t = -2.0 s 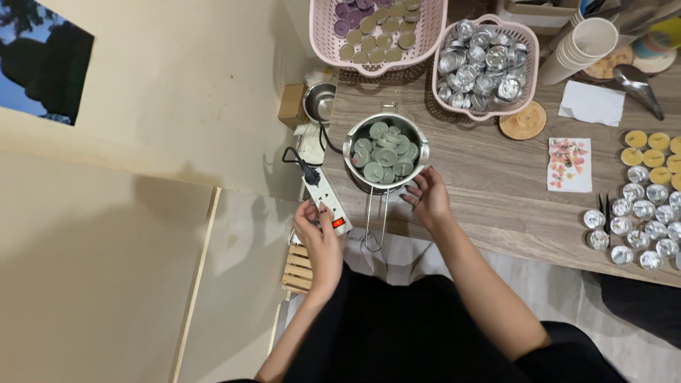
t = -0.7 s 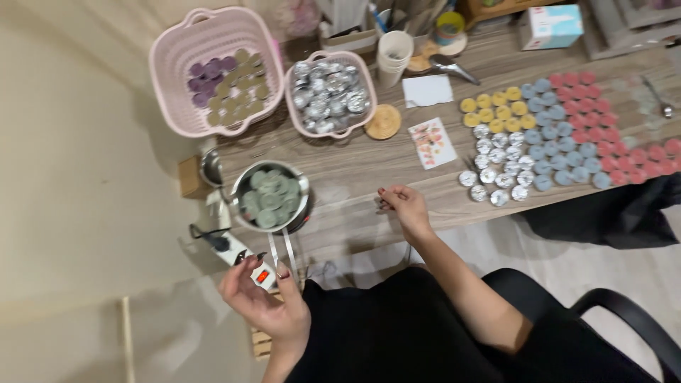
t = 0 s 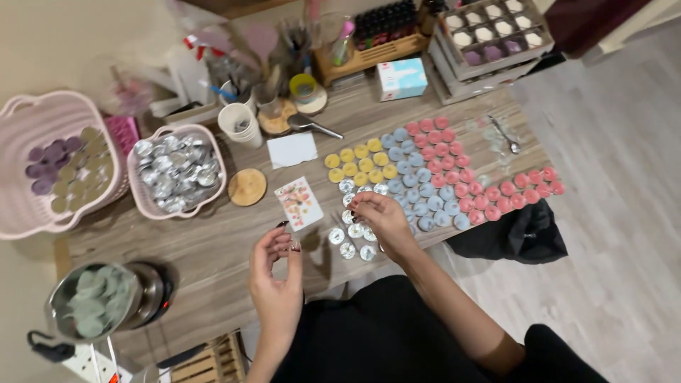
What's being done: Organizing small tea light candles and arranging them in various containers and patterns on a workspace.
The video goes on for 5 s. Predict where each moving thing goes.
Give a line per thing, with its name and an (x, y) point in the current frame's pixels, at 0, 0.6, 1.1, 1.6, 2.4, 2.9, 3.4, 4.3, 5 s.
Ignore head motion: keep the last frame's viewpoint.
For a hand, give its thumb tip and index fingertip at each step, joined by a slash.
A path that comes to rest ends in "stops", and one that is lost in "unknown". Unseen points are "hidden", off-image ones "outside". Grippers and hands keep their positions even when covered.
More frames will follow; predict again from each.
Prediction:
white folded tissue: (292, 150) (292, 150) (292, 150) (290, 144) (259, 207) (227, 286) (256, 259) (297, 226) (410, 168)
flat rectangular metal scraper: hidden hidden hidden hidden hidden hidden (188, 66) (503, 202) (583, 157)
left hand: (295, 249)/(281, 232) (280, 224)/(270, 206) (248, 233)/(224, 211) (211, 271)/(192, 259) (230, 203)/(239, 197) (204, 269)/(225, 250) (256, 255)/(269, 265) (289, 243)/(262, 226) (502, 153)/(506, 150)
right hand: (357, 206)/(353, 203) (367, 206)/(358, 217) (310, 189)/(310, 201) (281, 162)/(281, 154) (262, 208)/(256, 210) (197, 105)/(192, 96) (209, 67)/(205, 63) (518, 211)/(513, 219) (594, 152)/(588, 153)

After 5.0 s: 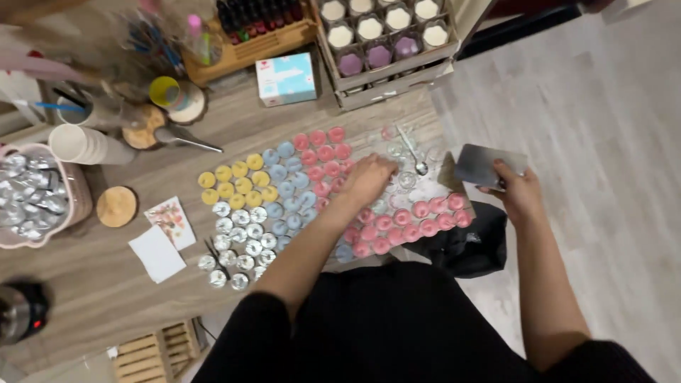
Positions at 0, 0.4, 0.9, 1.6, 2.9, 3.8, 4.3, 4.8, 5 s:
flat rectangular metal scraper: (490, 167) (475, 162) (476, 153) (447, 141) (430, 133) (416, 127) (411, 127) (434, 122) (438, 114)
small metal teaspoon: (412, 151) (412, 156) (415, 151) (325, 186) (331, 185) (327, 184) (329, 193) stops
left hand: (387, 173)/(394, 168) (402, 148)/(411, 141) (405, 157)/(411, 149) (322, 203)/(328, 196) (326, 199)/(333, 193) (325, 203)/(332, 196) (324, 211)/(332, 203) (320, 212)/(327, 206) (322, 216)/(330, 208)
right hand: (500, 162)/(498, 160) (484, 156)/(482, 153) (480, 144)/(477, 147) (450, 135)/(453, 136) (430, 125)/(433, 128) (413, 122)/(414, 123) (408, 118)/(410, 120) (432, 115)/(435, 117) (435, 107)/(437, 111)

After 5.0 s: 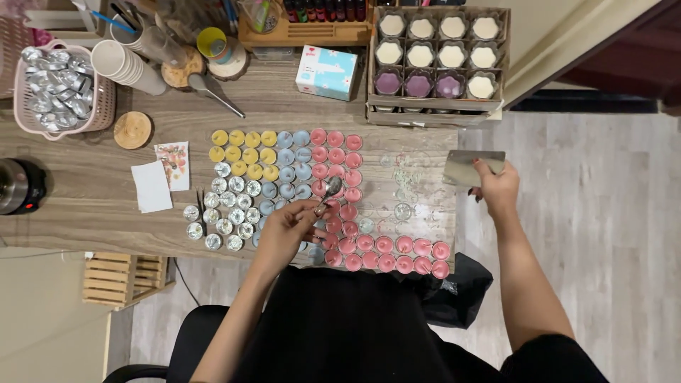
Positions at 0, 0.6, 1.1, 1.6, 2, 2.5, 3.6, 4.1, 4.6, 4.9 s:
flat rectangular metal scraper: (473, 168) (474, 155) (480, 147) (444, 149) (472, 154) (445, 156) (429, 152) (432, 151) (416, 147) (418, 138)
small metal teaspoon: (327, 197) (328, 203) (329, 205) (327, 203) (329, 202) (324, 207) (314, 205) (310, 200) (314, 204) (309, 200)
left hand: (314, 213)/(325, 209) (314, 219)/(324, 213) (315, 221)/(325, 215) (316, 222)/(326, 216) (318, 220)/(327, 214) (310, 221)/(319, 214) (301, 222)/(312, 215) stops
right hand: (475, 161)/(475, 164) (475, 146)/(477, 148) (474, 140)/(475, 138) (450, 144)/(455, 140) (473, 148)/(480, 141) (446, 148)/(449, 140) (429, 143)/(436, 142) (429, 141)/(434, 139) (414, 135)/(420, 137) (416, 128)/(423, 124)

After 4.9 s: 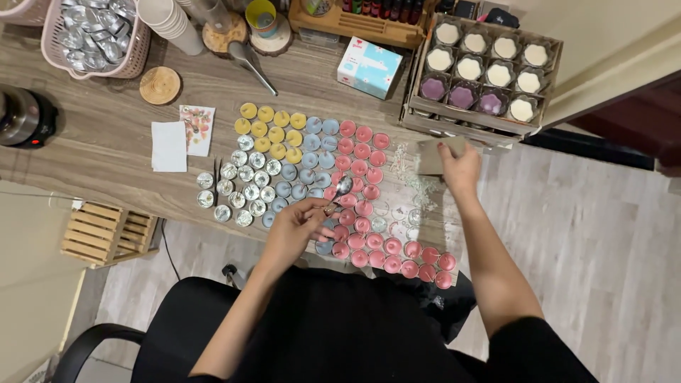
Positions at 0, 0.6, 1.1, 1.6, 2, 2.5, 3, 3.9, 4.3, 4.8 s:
flat rectangular metal scraper: (441, 155) (406, 163) (410, 170) (405, 164) (428, 177) (465, 225) (476, 241) (447, 233) (452, 243) (437, 242)
left hand: (323, 212)/(333, 207) (324, 213)/(333, 207) (315, 205)/(325, 200) (313, 205)/(323, 201) (313, 204)/(324, 200) (318, 202)/(329, 199) (321, 204)/(330, 201) (323, 200)/(331, 195) stops
right hand: (441, 146)/(447, 143) (408, 153)/(409, 153) (414, 162)/(416, 158) (411, 156)/(417, 154) (436, 166)/(444, 163) (472, 218)/(476, 220) (480, 232)/(484, 234) (457, 227)/(464, 231) (456, 233)/(460, 234) (447, 236)/(451, 240)

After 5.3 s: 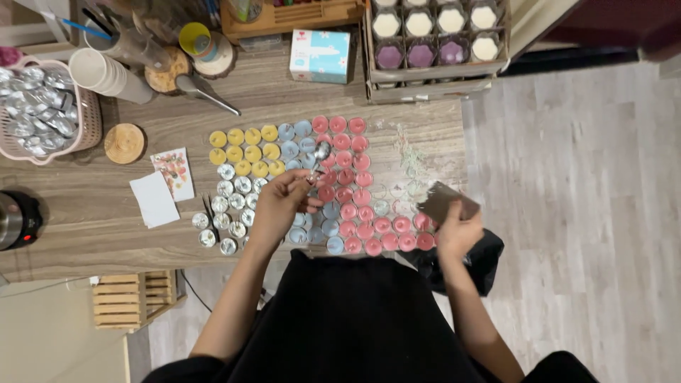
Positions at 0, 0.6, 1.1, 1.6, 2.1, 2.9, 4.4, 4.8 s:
flat rectangular metal scraper: (447, 204) (437, 194) (427, 166) (438, 182) (477, 171) (440, 182) (421, 186) (415, 187)
right hand: (453, 197)/(463, 198) (446, 189)/(451, 189) (436, 162)/(447, 163) (446, 167)/(449, 165) (481, 160)/(485, 159) (444, 170)/(447, 169) (424, 176)/(431, 178) (421, 177)/(430, 184)

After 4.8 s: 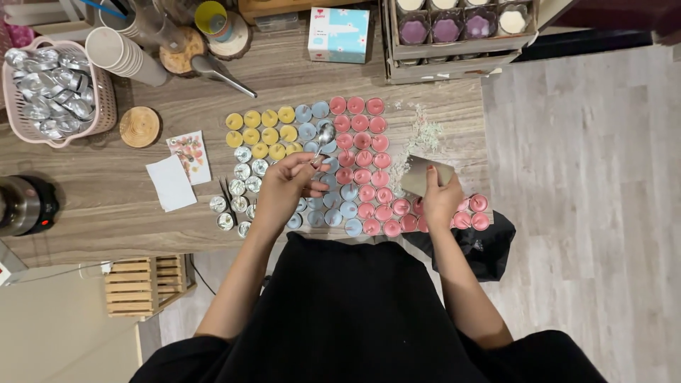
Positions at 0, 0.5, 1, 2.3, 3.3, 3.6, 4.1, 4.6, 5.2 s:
flat rectangular metal scraper: (427, 177) (446, 172) (434, 168) (433, 184) (464, 168) (461, 173) (461, 173) hidden hidden
small metal teaspoon: (319, 148) (320, 147) (321, 147) (320, 150) (360, 184) (354, 182) (348, 185) (348, 185) hidden
left hand: (311, 165)/(318, 156) (310, 165)/(318, 159) (313, 165)/(321, 158) (310, 169)/(319, 163) (353, 192)/(353, 186) (347, 190)/(348, 186) (274, 193)/(272, 188) outside outside
right hand: (433, 167)/(441, 173) (450, 161)/(457, 167) (444, 170)/(447, 165) (452, 199)/(440, 185) (478, 168)/(489, 158) (478, 172)/(492, 159) (424, 187)/(433, 174) (316, 171)/(313, 178) (186, 150)/(197, 164)

